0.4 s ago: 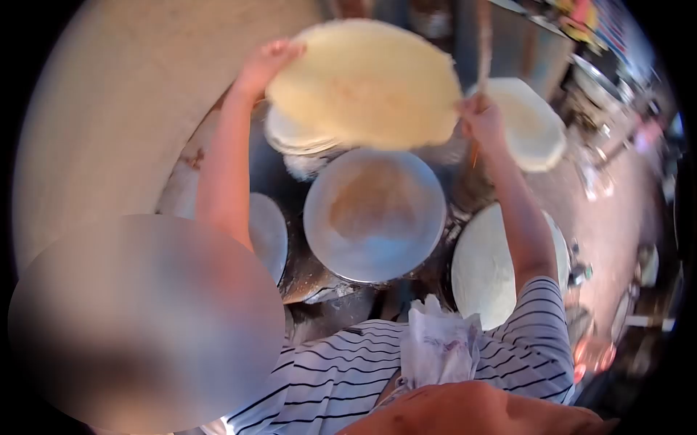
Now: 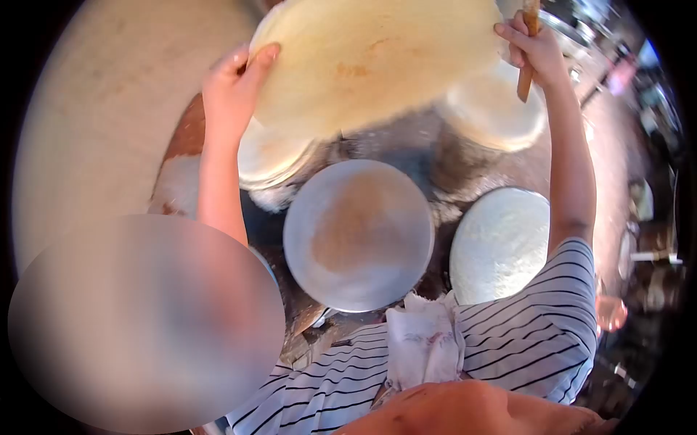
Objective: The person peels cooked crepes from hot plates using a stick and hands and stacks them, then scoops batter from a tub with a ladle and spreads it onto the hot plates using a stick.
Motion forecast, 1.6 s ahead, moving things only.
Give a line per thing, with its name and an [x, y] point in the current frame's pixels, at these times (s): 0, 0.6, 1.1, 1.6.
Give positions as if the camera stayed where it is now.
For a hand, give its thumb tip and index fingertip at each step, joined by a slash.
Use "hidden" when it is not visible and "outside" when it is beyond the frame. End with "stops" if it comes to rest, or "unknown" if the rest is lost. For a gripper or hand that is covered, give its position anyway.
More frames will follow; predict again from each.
cooked round crepe: [372, 59] [509, 85] [489, 99] [501, 198]
long wooden stick: [530, 22] [586, 94] [563, 95] [326, 261]
left hand: [277, 53]/[276, 61] [447, 77]/[450, 73] [329, 242]/[326, 224] [338, 428]/[325, 423]
right hand: [498, 28]/[522, 41] [553, 118]/[549, 107] [548, 125]/[542, 116] [372, 295]/[369, 279]

